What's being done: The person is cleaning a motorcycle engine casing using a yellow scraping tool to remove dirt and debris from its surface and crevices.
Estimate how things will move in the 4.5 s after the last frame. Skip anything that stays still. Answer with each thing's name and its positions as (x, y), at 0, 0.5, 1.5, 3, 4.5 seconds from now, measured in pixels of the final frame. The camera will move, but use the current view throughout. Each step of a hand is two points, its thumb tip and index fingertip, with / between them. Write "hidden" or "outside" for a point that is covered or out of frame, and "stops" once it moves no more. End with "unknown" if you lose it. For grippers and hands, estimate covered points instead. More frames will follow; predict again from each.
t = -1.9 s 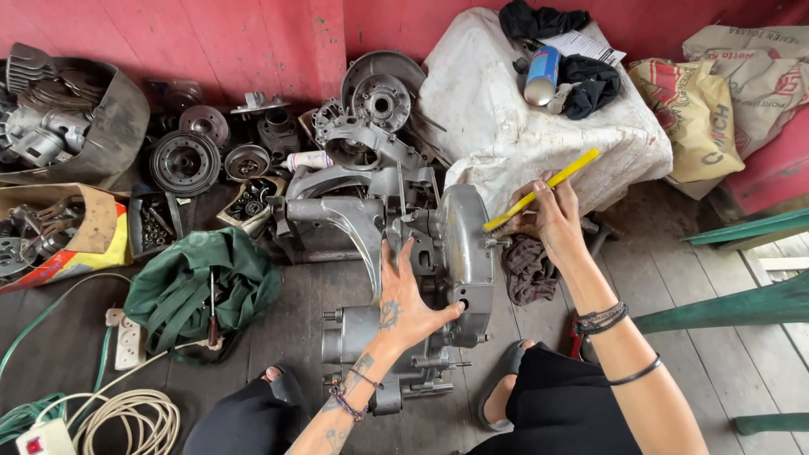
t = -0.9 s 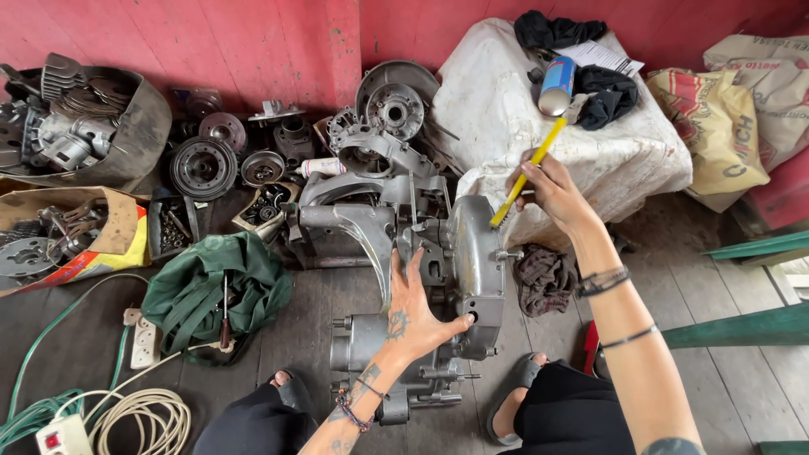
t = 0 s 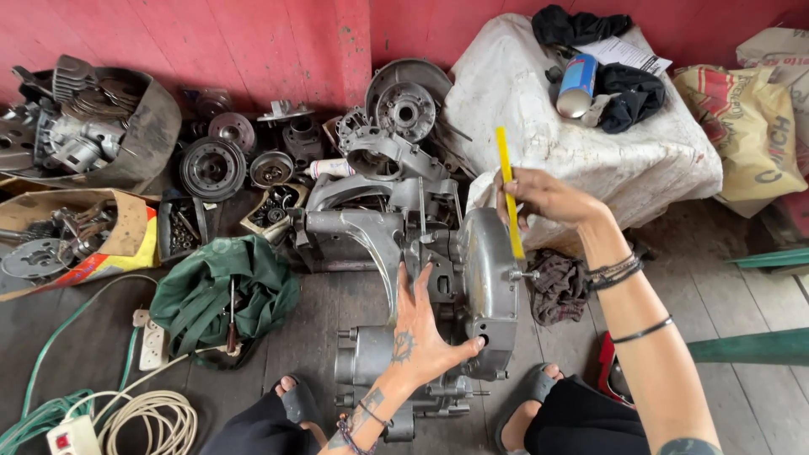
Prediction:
yellow-handled wire brush: (509, 193) (505, 199) (521, 199) (525, 185) (527, 166)
right hand: (504, 190)/(497, 207) (499, 191)/(494, 214) (516, 195)/(514, 206) (520, 178)/(519, 167) (520, 170)/(515, 161)

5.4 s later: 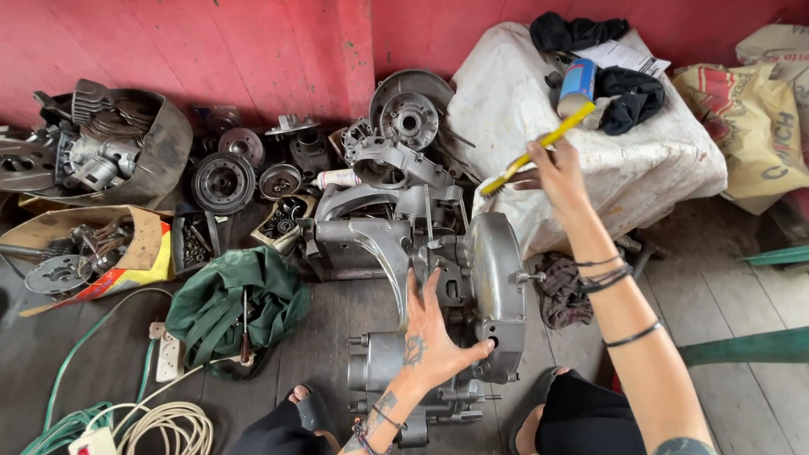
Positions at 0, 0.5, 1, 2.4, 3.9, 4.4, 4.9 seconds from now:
yellow-handled wire brush: (538, 147) (529, 174) (535, 173) (531, 167) (443, 200) (445, 209) (455, 190)
right hand: (530, 145)/(530, 149) (524, 169)/(523, 170) (531, 169)/(525, 174) (520, 170)/(524, 170) (434, 215)/(446, 189) (436, 225)/(449, 205) (440, 210)/(457, 191)

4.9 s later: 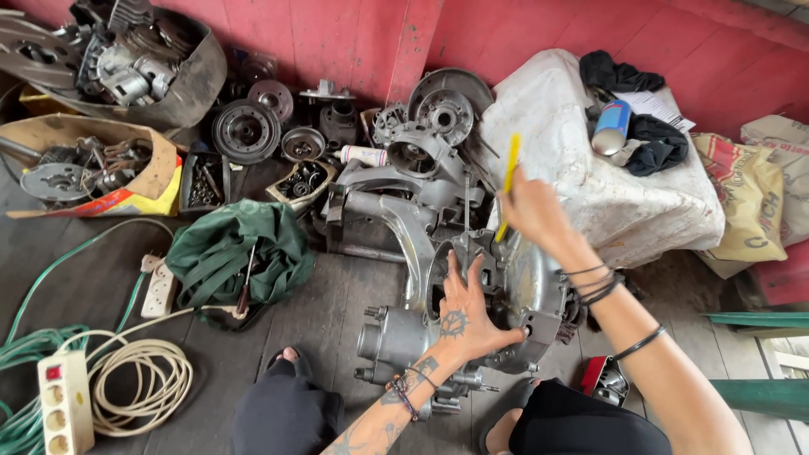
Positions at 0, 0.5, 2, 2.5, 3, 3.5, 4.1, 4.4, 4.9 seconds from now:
yellow-handled wire brush: (509, 187) (497, 187) (663, 342) (666, 398) (631, 395) (621, 379) (510, 344) (473, 346) (465, 356)
left hand: (525, 332)/(479, 254) (527, 334)/(478, 257) (494, 283)/(467, 250) (482, 282)/(465, 256) (494, 303)/(495, 275) (518, 317)/(521, 320) (502, 324)/(506, 332) (479, 331)/(489, 294) (477, 343)/(493, 309)
right hand: (492, 202)/(509, 189) (488, 203)/(498, 189) (653, 333)/(640, 339) (670, 412)/(633, 391) (623, 398)/(602, 399) (626, 402)/(607, 362) (554, 385)/(528, 362) (597, 341)/(588, 321) (530, 348)/(541, 365)

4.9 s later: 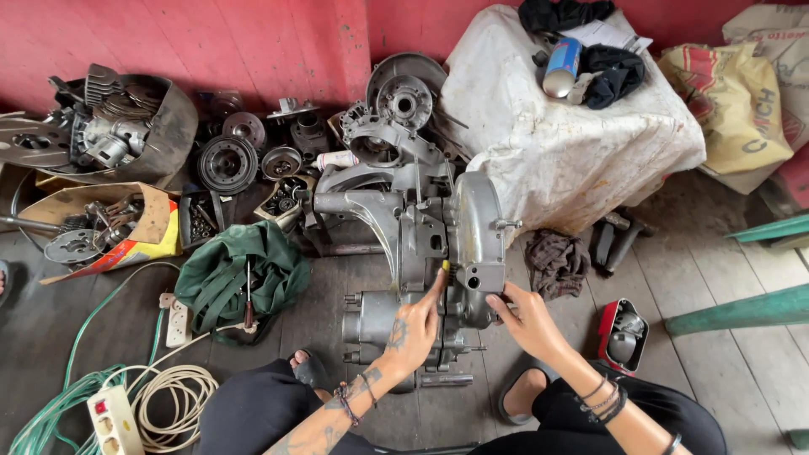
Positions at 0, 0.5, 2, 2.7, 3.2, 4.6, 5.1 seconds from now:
yellow-handled wire brush: (422, 318) (422, 324) (408, 282) (408, 284) (407, 288) (403, 301) (410, 312)
left hand: (433, 304)/(440, 269) (429, 308)/(437, 275) (429, 278)/(447, 259) (428, 278)/(448, 259) (427, 283)/(452, 264) (418, 301)/(444, 278) (437, 311)/(428, 307)
right hand: (490, 300)/(505, 314) (485, 299)/(498, 311) (484, 295)/(486, 304) (487, 297)/(482, 294) (497, 293)/(487, 283) stops

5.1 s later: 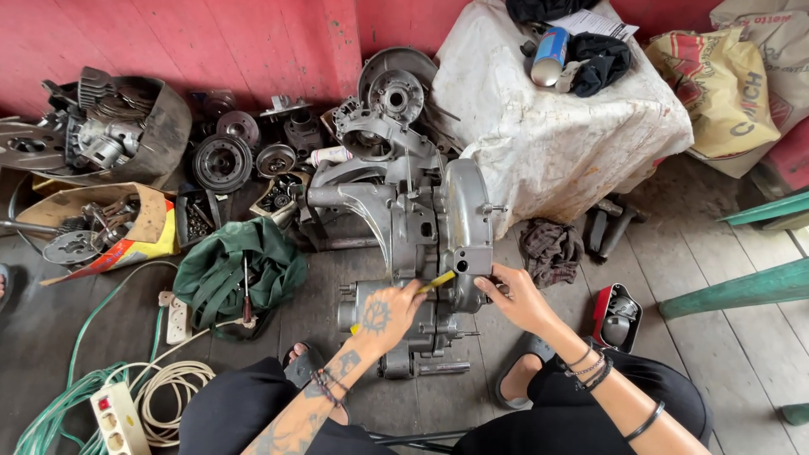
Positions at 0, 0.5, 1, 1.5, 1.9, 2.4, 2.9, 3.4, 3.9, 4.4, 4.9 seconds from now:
yellow-handled wire brush: (403, 300) (402, 301) (398, 292) (400, 298) (397, 287) (397, 288) (398, 292) (381, 295) (387, 310) (404, 322) (401, 322)
left hand: (429, 298)/(421, 294) (424, 300)/(420, 300) (424, 288)/(419, 287) (424, 300)/(415, 304) (423, 292)/(417, 288) (428, 290)/(417, 294) (422, 295)/(411, 299) (408, 294)/(392, 309) (405, 313)/(391, 319) (414, 320)/(407, 331) (417, 325)/(413, 328)

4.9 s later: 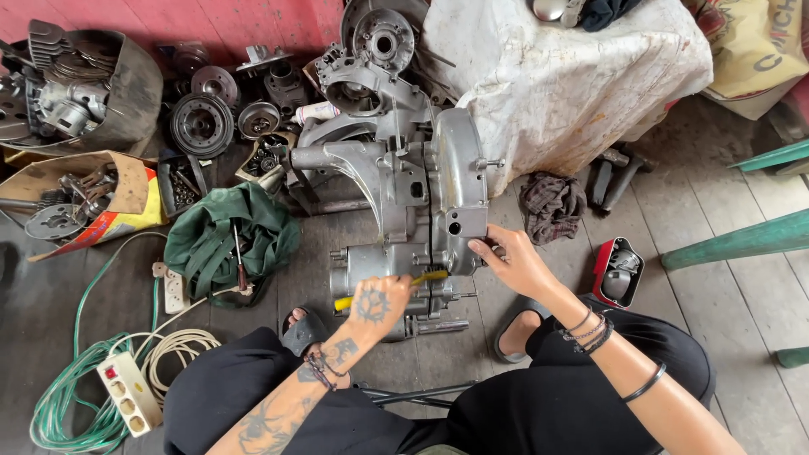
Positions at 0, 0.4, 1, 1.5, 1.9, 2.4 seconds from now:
yellow-handled wire brush: (392, 288) (384, 281) (478, 308) (469, 302) (476, 298) (474, 290)
left hand: (409, 291)/(404, 294) (410, 282)/(404, 288) (479, 317)/(485, 300) (397, 262)/(383, 187) (393, 259)/(387, 191) (461, 251)/(459, 183)
right hand: (479, 245)/(472, 238) (487, 245)/(490, 232) (472, 317)/(469, 302) (467, 302)/(471, 308) (472, 293)/(484, 300) (466, 289)/(485, 291)

